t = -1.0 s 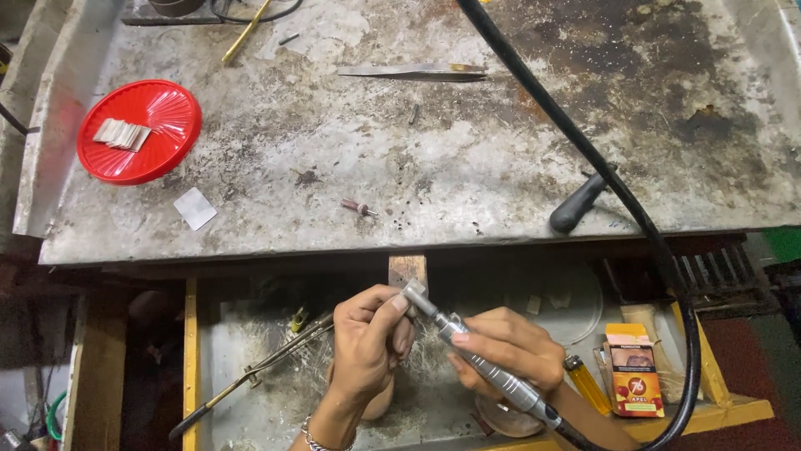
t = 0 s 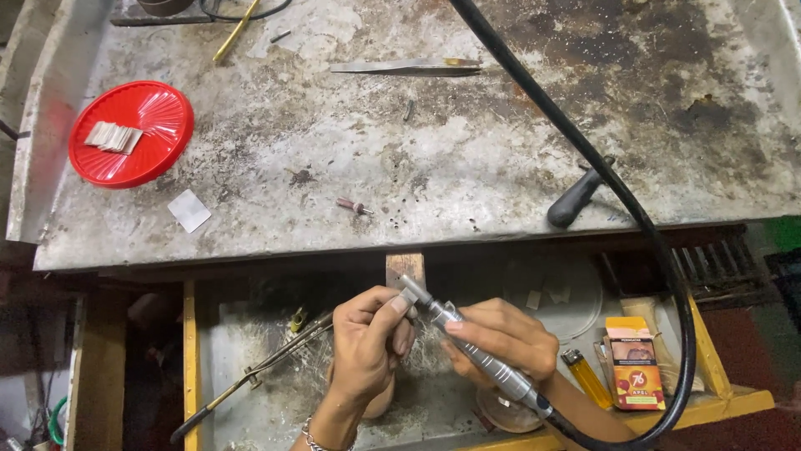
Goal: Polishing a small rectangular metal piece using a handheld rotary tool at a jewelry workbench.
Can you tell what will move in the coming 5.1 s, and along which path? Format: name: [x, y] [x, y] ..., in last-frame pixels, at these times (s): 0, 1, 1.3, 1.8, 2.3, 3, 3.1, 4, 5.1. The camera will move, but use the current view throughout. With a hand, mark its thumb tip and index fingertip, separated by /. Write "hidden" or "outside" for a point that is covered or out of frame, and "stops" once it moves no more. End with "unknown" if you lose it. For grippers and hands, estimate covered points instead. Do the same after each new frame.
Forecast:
silver rotary tool handpiece with black flex shaft: [482, 351] [481, 350] [474, 356] [510, 345] [488, 352] [477, 349] stops
right hand: [450, 353]/[451, 325] [442, 338]/[448, 324] [437, 349]/[442, 336] [475, 335]/[483, 316] [446, 347]/[452, 331] [438, 341]/[444, 327] [441, 342]/[446, 325] [440, 345]/[447, 326] [436, 345]/[443, 331]

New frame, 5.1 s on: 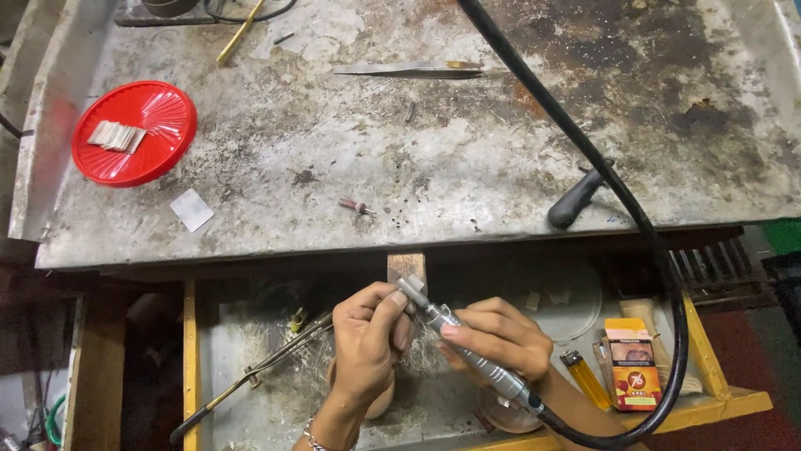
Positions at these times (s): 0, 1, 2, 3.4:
silver rotary tool handpiece with black flex shaft: [478, 351] [493, 340] [477, 349] [477, 348]
right hand: [437, 344]/[445, 330] [453, 330]/[462, 313] [436, 342]/[443, 328] [438, 341]/[445, 326]

